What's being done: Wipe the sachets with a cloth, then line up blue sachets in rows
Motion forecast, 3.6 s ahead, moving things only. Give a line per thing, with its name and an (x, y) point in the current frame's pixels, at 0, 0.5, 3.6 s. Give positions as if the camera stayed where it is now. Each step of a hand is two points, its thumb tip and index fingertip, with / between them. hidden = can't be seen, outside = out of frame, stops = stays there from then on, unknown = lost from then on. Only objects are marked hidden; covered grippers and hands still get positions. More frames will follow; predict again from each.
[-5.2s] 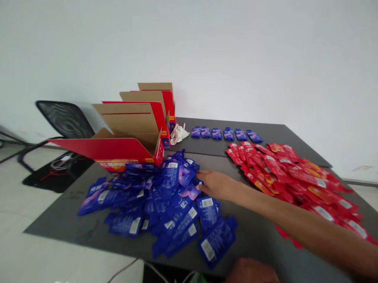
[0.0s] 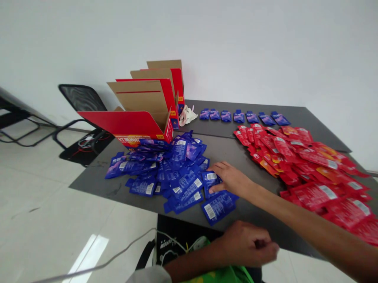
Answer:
blue sachet: (211, 182) (218, 171) (295, 114)
right hand: (209, 192)/(206, 172) (215, 168)/(219, 161) (241, 180)/(234, 169)

